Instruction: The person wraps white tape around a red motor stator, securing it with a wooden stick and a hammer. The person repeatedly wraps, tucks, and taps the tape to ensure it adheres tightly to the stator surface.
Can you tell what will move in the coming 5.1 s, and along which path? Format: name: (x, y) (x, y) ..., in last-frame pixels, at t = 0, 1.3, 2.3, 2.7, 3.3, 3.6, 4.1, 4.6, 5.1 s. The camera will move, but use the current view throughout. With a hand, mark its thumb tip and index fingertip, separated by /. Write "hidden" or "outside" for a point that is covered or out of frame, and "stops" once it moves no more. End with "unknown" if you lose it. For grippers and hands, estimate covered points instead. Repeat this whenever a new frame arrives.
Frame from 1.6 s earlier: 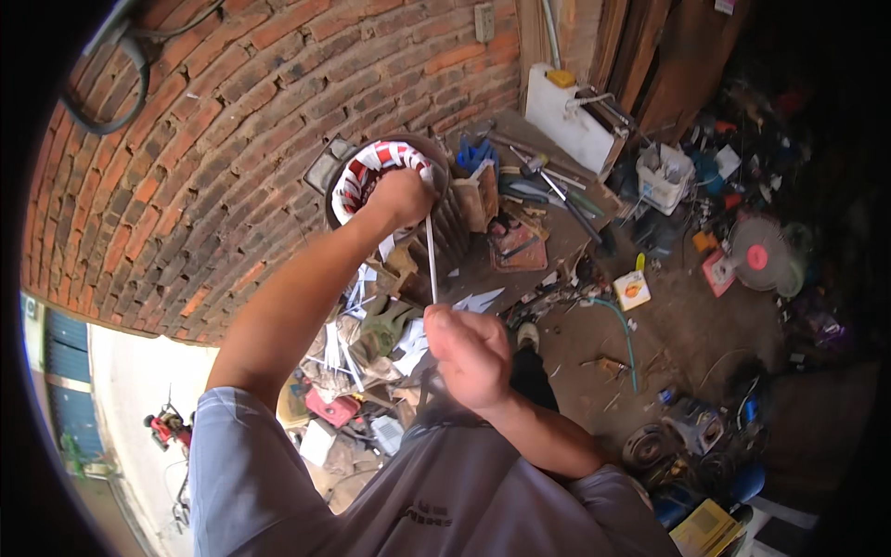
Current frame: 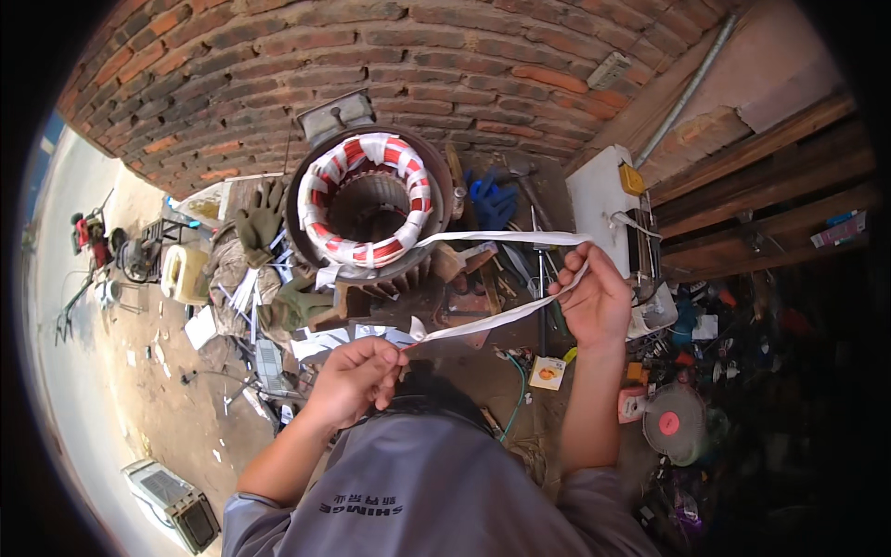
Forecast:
white binding tape strip: (536, 301) (450, 252) (456, 255) (467, 238) (433, 265) (399, 219) (455, 216) (461, 253) (404, 291)
red wire threading needle: hidden (442, 324) (414, 285) (394, 257) (343, 162) (334, 105) hidden hidden hidden
left hand: (390, 356)/(400, 362) (395, 372)/(425, 362) (326, 291)/(348, 268) (386, 253)/(377, 253) (324, 121)/(313, 119) (340, 53)/(329, 49) (504, 167)/(524, 116) (385, 241)/(399, 238) (383, 226)/(390, 221)
right hand: (597, 250)/(581, 251) (470, 289)/(463, 276) (426, 299)/(420, 275) (413, 292)/(414, 276) (460, 295)/(493, 292) (415, 261)/(410, 229) (422, 259)/(431, 253) (503, 258)/(483, 275) (392, 341)/(386, 352)

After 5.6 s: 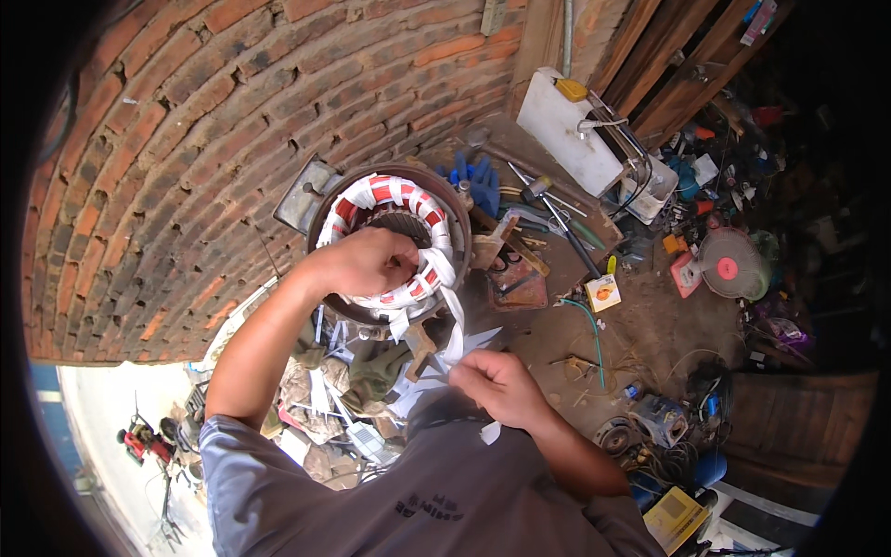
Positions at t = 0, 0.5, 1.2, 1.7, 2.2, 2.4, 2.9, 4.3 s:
white binding tape strip: (454, 313) (440, 316) (441, 315) (439, 287) (434, 266) (434, 257) (420, 260) (439, 280)
left hand: (405, 276)/(410, 266) (397, 244)/(394, 243) (406, 262)/(409, 252) (412, 261)/(407, 264) (409, 262)/(413, 255) (417, 261)/(420, 247) (407, 271)/(407, 263) (433, 302)/(412, 283)
right hand: (452, 371)/(452, 381) (449, 375)/(451, 384) (458, 364)/(462, 374) (458, 289)/(476, 262) (442, 259)/(442, 269) (437, 244)/(433, 256) (421, 246)/(420, 261) (445, 279)/(467, 296)

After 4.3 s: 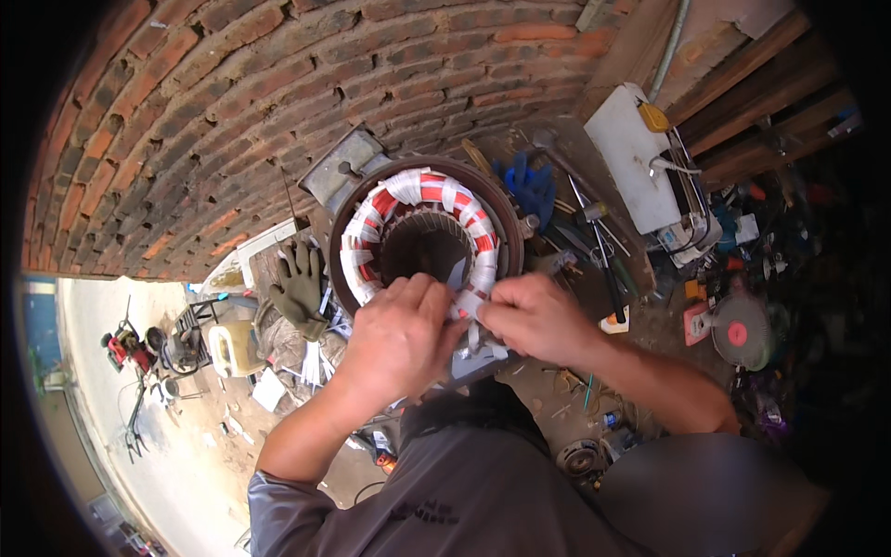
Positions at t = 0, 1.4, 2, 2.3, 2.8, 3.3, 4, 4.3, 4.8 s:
white binding tape strip: (469, 305) (468, 317) (472, 326) (420, 363) (391, 382) (389, 374) (444, 371) (433, 395) (434, 396)
flat wooden stick: (487, 167) (487, 167) (487, 167) (487, 167) (487, 167) (487, 167) (487, 167) (539, 245) (691, 326)
left hand: (456, 326)/(440, 301) (473, 299)/(433, 301) (469, 302)/(438, 293) (474, 294)/(438, 284) (446, 310)/(436, 300) (446, 305)/(444, 287) (427, 379)/(424, 374) (435, 401)/(424, 396) (438, 409)/(447, 400)
right hand: (476, 306)/(494, 330) (479, 298)/(490, 315) (461, 361)/(466, 371) (365, 461)/(384, 459) (342, 481)/(357, 470) (336, 474)/(362, 466) (573, 278)/(573, 275) (540, 265)/(550, 259) (735, 301)/(703, 322)

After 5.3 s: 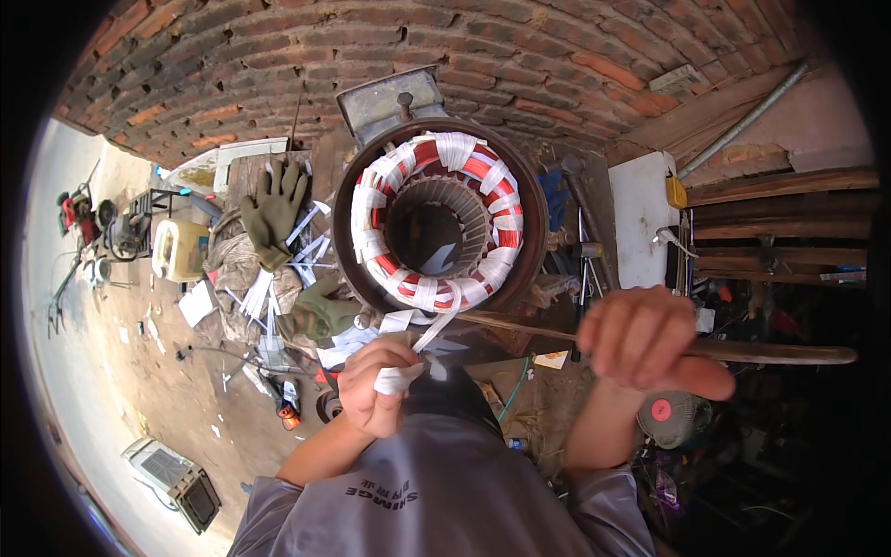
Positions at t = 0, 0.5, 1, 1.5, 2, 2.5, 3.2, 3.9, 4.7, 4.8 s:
white binding tape strip: (398, 373) (403, 388) (402, 381) (404, 385) (402, 383) (398, 376) (426, 266) (417, 274) stops
flat wooden stick: (654, 344) (592, 264) (610, 261) (620, 201) (628, 155) (680, 187) (594, 344) (600, 328) (595, 355) (570, 387)
left hand: (400, 383)/(404, 386) (405, 397)/(410, 391) (404, 389)/(409, 380) (403, 397)/(405, 392) (403, 398)/(404, 391) (402, 388)/(401, 380) (415, 235)/(389, 261) (398, 249)/(387, 265) (399, 257)/(378, 274) (403, 249)/(382, 270)
right hand: (724, 395)/(637, 382) (627, 270)/(613, 318) (654, 261)/(636, 301) (658, 173)/(654, 224) (635, 109)/(650, 171) (680, 138)/(677, 203) (632, 324)/(592, 355) (641, 304)/(612, 348) (661, 325)/(615, 366) (629, 373)/(566, 399)

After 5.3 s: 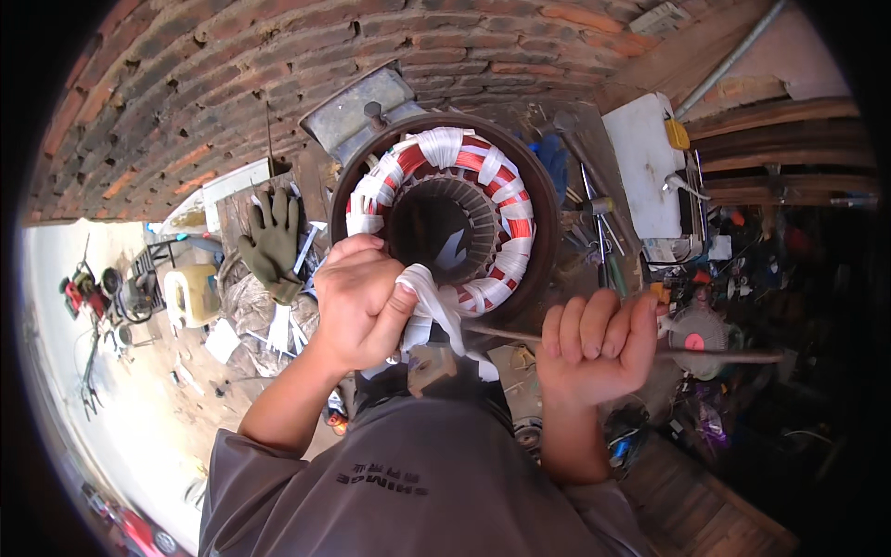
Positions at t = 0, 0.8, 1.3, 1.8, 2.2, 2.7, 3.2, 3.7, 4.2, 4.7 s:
white binding tape strip: (433, 301) (528, 348) (546, 331) (581, 385) (543, 311) (539, 315) (539, 330) (535, 335) (535, 338) (548, 312)
red wire threading needle: hidden hidden hidden hidden (543, 395) (539, 358) (516, 323) (503, 336) (495, 333) hidden
flat wooden stick: (613, 348) (596, 174) (572, 212) stops
left hand: (418, 289)/(399, 303) (581, 413)/(586, 401) (618, 416)/(626, 400) (493, 456)/(510, 419) (517, 415)/(531, 404) (467, 371)/(458, 345) (426, 381)/(423, 374) (309, 376)/(313, 361) (446, 288)/(440, 285) (435, 247)/(434, 243)
right hand: (656, 298)/(612, 348) (588, 185)/(589, 180) (571, 339)/(548, 360) (616, 298)/(596, 295) (548, 408)/(540, 386) (588, 333)/(579, 332) (539, 313)/(538, 310) (532, 366)/(514, 344) (519, 381)/(501, 340) (555, 365)/(561, 327)

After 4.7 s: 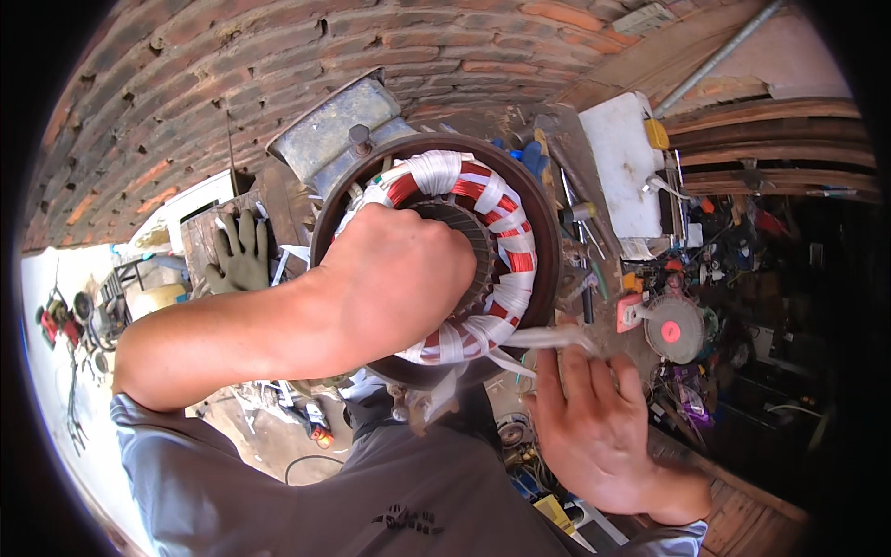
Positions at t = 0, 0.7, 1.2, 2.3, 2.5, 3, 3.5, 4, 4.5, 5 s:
motor stator with red windings in metal housing: (436, 259) (436, 259) (436, 259) (436, 259) (436, 259) (436, 259) (436, 259) (436, 259) (436, 259) (415, 257)
white binding tape strip: (546, 338) (551, 328) (543, 328) (533, 327) (539, 333) (532, 321) (509, 339) (502, 327) (495, 351) (495, 351)
red wire threading needle: hidden hidden hidden (526, 286) (519, 307) (508, 320) (501, 343) (512, 367) (519, 346) hidden
left hand: (424, 279)/(421, 273) (436, 250)/(435, 234) (442, 273)/(442, 255) (513, 290)/(521, 277) (509, 311)/(519, 302) (493, 329)/(491, 318) (470, 311)/(466, 303) (461, 312)/(453, 303) (276, 173)/(265, 148) (270, 159)/(264, 136)
right hand: (556, 390)/(560, 353) (523, 379)/(541, 340) (528, 375)/(540, 347) (518, 351)/(522, 327) (520, 348)/(526, 327) (520, 335)/(533, 325) (516, 360)/(525, 346) (525, 384)/(531, 378) (545, 377)/(549, 360) (569, 255)/(555, 246)

